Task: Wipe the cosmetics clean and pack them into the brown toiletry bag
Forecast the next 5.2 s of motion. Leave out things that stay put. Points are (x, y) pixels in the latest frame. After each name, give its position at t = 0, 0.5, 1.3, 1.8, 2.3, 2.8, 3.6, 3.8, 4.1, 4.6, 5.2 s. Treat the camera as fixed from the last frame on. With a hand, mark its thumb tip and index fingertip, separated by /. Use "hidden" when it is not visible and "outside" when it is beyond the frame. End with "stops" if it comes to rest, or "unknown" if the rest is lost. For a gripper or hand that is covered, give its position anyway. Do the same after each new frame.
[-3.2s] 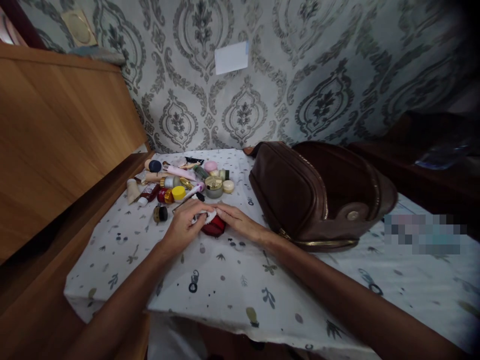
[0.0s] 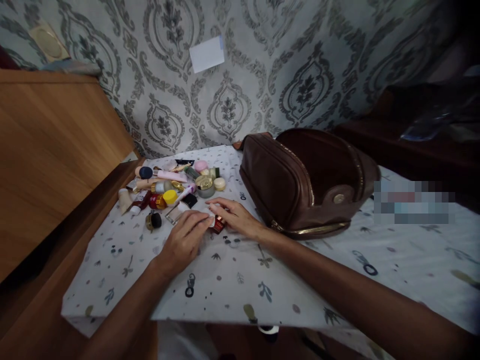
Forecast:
white wipe: (211, 221) (202, 214) (209, 220) (209, 219) (203, 218) (202, 216) (207, 222) (205, 220) (202, 219) (212, 222) (205, 217)
left hand: (203, 229)/(218, 220) (197, 220)/(207, 213) (203, 226)/(216, 217) (202, 227)/(215, 220) (199, 222)/(210, 216) (199, 221)/(209, 214) (202, 227)/(214, 223) (201, 225)/(212, 221) (199, 223)/(209, 217) (207, 229)/(222, 224) (202, 223)/(213, 218)
right hand: (209, 205)/(205, 208) (208, 213)/(204, 203) (208, 206)/(214, 215) (209, 209)/(204, 204) (209, 205)/(205, 209) (209, 207)/(202, 203) (210, 209)/(206, 208) (209, 210)/(206, 208) (208, 209)/(205, 204) (207, 209)/(206, 207) (209, 209)/(206, 202)

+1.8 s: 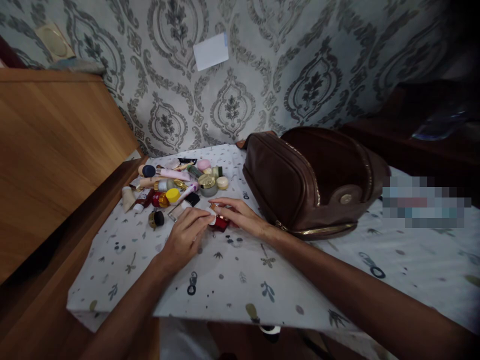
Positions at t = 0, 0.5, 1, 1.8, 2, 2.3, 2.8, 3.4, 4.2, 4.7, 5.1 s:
red cosmetic jar with metallic lid: (220, 221) (219, 218) (217, 219) (218, 217) (217, 217) (215, 217) (218, 217) (216, 214) stops
right hand: (212, 208)/(206, 203) (212, 204)/(208, 207) (212, 205)/(205, 202) (212, 208)/(209, 206) (212, 209)/(209, 206) (211, 208)/(208, 202) (210, 207)/(209, 205) (212, 208)/(209, 201) (216, 199)/(223, 210) (222, 195)/(219, 210) unknown

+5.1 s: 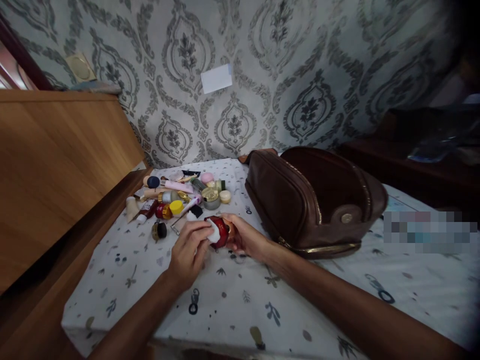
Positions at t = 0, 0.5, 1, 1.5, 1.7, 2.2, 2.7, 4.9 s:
red cosmetic jar with metallic lid: (219, 224) (218, 229) (213, 223) (215, 226) (216, 230) (219, 229) (245, 201) hidden
white wipe: (212, 233) (202, 235) (206, 249) (198, 240) (200, 239) (209, 245) (210, 245) (217, 241)
left hand: (206, 237)/(215, 232) (200, 227)/(205, 224) (204, 227)/(207, 232) (194, 221)/(199, 220) (198, 226)/(201, 221) (203, 237)/(208, 229) (207, 233)/(208, 228) (221, 244)/(222, 235)

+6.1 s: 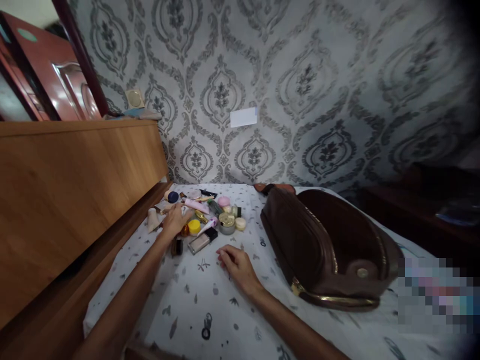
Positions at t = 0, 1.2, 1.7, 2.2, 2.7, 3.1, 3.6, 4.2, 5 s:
white wipe: hidden (222, 265) (236, 248) (237, 254) (230, 250) (235, 250) (236, 246) (219, 237) (236, 248)
left hand: (188, 212)/(183, 207) (226, 259)/(230, 250) (232, 248)/(239, 243) (231, 254)/(241, 249) (228, 253)/(235, 245) (226, 257)/(235, 238) (233, 254)/(231, 233) (222, 240)/(219, 233) (229, 252)/(243, 243)
right hand: (219, 251)/(217, 259) (245, 245)/(232, 245) (230, 281)/(232, 261) (230, 282)/(233, 260) (230, 283)/(231, 258) (239, 257)/(235, 258) (245, 254)/(239, 256) (231, 279)/(235, 238) (234, 276)/(237, 256)

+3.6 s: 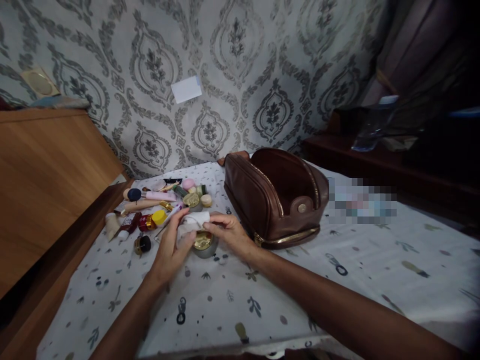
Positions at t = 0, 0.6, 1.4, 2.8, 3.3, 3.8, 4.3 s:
white wipe: (194, 222) (177, 219) (196, 224) (188, 228) (188, 235) (188, 243) (176, 239)
left hand: (192, 231)/(189, 211) (180, 221)/(176, 215) (189, 231)/(203, 217) (183, 229)/(197, 226) (190, 239)/(208, 243) (181, 250)/(196, 255) (179, 241)/(182, 232)
right hand: (201, 227)/(200, 231) (196, 256)/(198, 215) (201, 252)/(201, 232) (202, 256)/(200, 237) (200, 256)/(201, 234) (202, 255)/(199, 231) (199, 262)/(194, 235)

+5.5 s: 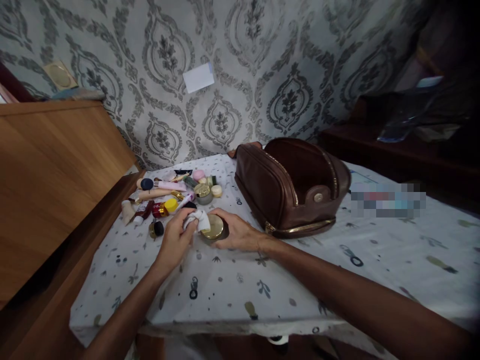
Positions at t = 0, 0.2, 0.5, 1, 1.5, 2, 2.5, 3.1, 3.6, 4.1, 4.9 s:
frosted jar with gold lid: (214, 228) (211, 232) (213, 232) (212, 227) (214, 224) (213, 224) (215, 224) (212, 226) (213, 221) stops
left hand: (197, 219)/(199, 214) (199, 218)/(202, 212) (198, 217)/(200, 210) (196, 220)/(208, 213) (186, 228)/(203, 223) (187, 227)/(201, 223) (189, 228)/(207, 224) (193, 227)/(211, 220) (184, 233)/(202, 227) (193, 233)/(212, 227) (196, 234)/(212, 231)
right hand: (212, 246)/(207, 223) (209, 248)/(206, 223) (211, 243)/(208, 223) (214, 233)/(204, 216) (213, 226)/(208, 212) (213, 223)/(209, 213) (212, 223)/(206, 212) (212, 218)/(206, 210) (213, 214)/(208, 209) (212, 218)/(206, 208) (214, 219)/(208, 204)

